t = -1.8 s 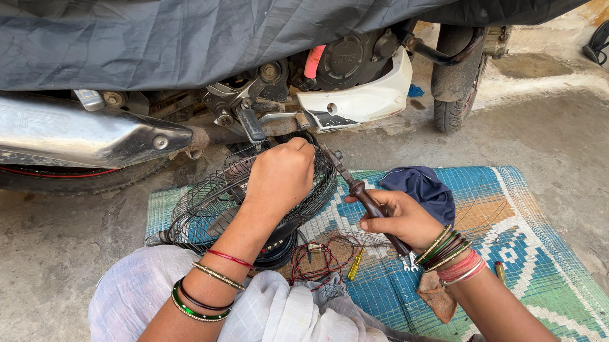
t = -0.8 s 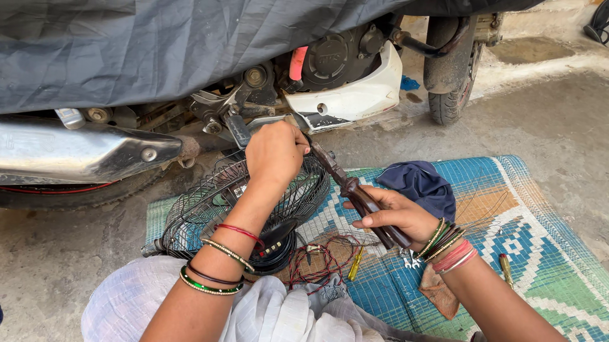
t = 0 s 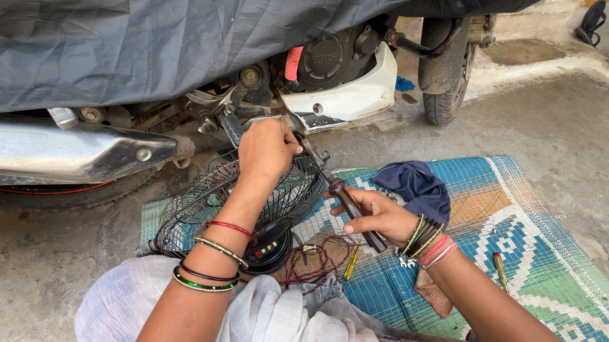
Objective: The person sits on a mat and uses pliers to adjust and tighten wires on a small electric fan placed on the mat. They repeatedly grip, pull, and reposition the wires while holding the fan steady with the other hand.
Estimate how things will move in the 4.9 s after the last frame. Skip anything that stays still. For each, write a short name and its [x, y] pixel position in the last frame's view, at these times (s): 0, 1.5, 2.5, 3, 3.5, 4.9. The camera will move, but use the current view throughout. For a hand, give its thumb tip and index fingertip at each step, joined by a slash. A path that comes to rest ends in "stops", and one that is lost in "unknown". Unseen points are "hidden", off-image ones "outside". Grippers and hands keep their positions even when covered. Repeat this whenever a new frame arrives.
pliers with dark brown handles: [340, 190] [348, 199] [342, 196] [337, 195] [339, 192] [360, 161]
left hand: [300, 149]/[294, 146] [298, 155]/[305, 151] [298, 151]/[299, 149] [298, 155]/[296, 152] [293, 155]/[288, 142] [294, 171]/[288, 162]
right hand: [347, 231]/[328, 196] [362, 231]/[339, 208] [370, 226]/[339, 200] [365, 219]/[330, 193] [358, 215]/[341, 207] [403, 178]/[381, 167]

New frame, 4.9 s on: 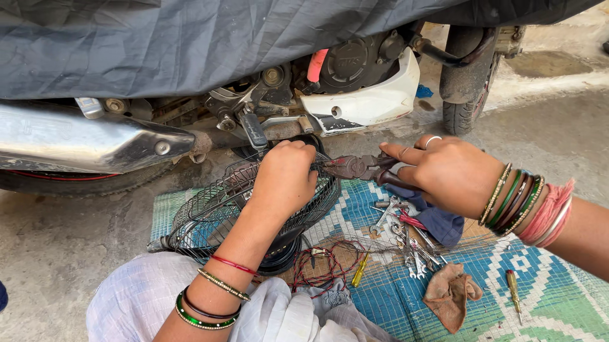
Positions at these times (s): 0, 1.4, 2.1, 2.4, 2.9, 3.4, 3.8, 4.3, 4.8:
pliers with dark brown handles: [381, 169] [397, 162] [366, 200] [358, 208] [348, 207] [346, 220] [337, 219] stops
left hand: [312, 174]/[307, 165] [319, 175]/[308, 160] [355, 196]/[352, 196] [348, 202]/[354, 226] [337, 207]/[343, 240] [337, 223]/[340, 243] [321, 220]/[332, 236] [324, 220]/[333, 237] [334, 224]/[335, 236]
right hand: [425, 190]/[402, 177] [436, 172]/[429, 163] [363, 259]/[362, 249] [358, 260]/[348, 249] [363, 257]/[350, 246] [350, 241]/[340, 226] [336, 234]/[334, 232] [335, 231]/[337, 232] [334, 243]/[350, 228]

